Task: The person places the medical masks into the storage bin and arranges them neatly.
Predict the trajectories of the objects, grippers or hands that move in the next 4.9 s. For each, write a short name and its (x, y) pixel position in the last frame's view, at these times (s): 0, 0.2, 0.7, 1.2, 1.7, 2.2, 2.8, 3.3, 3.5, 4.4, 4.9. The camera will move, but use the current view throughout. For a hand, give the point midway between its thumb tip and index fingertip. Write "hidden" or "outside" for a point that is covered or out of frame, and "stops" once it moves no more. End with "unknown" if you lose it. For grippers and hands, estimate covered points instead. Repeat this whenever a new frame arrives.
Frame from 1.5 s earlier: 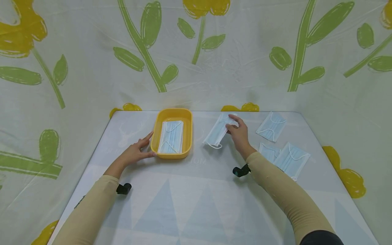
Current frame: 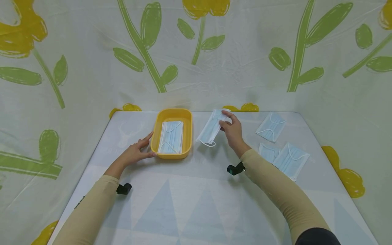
light blue medical mask: (213, 127) (211, 127) (206, 126) (200, 126) (193, 130) (189, 131) (182, 132) (178, 132) (176, 132) (169, 133) (169, 134)
right hand: (220, 116) (218, 115) (213, 114) (206, 115) (198, 117) (194, 118) (187, 118) (182, 119) (179, 118) (170, 120) (170, 123)

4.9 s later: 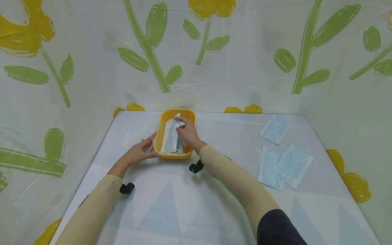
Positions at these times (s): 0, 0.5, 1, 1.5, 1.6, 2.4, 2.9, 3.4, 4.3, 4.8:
right hand: (173, 123) (175, 124) (174, 124) (176, 124) (177, 123) (184, 123) (190, 123) (195, 124) (203, 127) (210, 128)

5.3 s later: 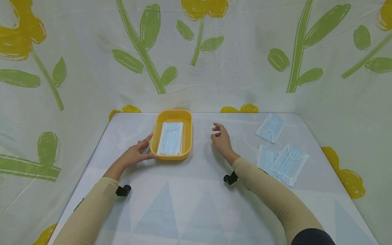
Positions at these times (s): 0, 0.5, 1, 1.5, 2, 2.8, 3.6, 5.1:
right hand: (212, 129) (219, 130) (224, 131) (228, 132) (232, 132) (242, 133) (252, 132) (271, 135)

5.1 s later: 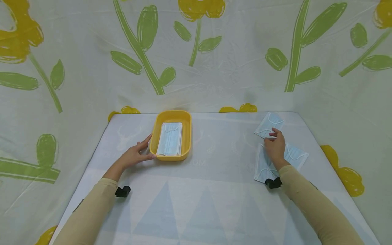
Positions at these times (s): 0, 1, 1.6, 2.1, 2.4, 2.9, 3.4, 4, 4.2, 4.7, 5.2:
right hand: (270, 134) (279, 134) (280, 132) (281, 131) (279, 132) (279, 132) (279, 132) (277, 131) (276, 131) (273, 133) (273, 132)

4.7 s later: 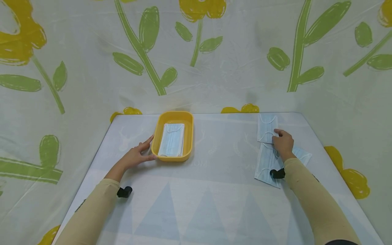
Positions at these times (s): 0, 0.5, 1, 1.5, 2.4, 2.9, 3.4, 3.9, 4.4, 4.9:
light blue medical mask: (267, 129) (268, 128) (267, 128) (268, 128) (265, 128) (262, 128) (257, 127) (252, 128) (248, 129) (244, 130)
right hand: (276, 134) (275, 133) (274, 132) (274, 132) (271, 131) (268, 131) (263, 131) (258, 132) (254, 132) (250, 134)

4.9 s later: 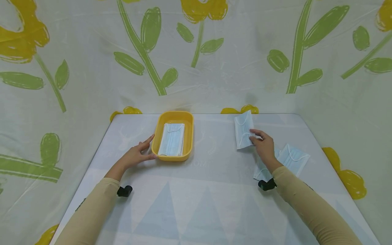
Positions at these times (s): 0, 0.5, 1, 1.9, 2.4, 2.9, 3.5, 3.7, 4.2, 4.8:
light blue medical mask: (244, 131) (240, 132) (235, 132) (226, 134) (221, 134) (216, 133) (211, 130) (208, 127) (202, 127) (194, 129)
right hand: (250, 134) (246, 135) (241, 135) (231, 136) (225, 136) (220, 135) (213, 132) (211, 130) (204, 130) (196, 131)

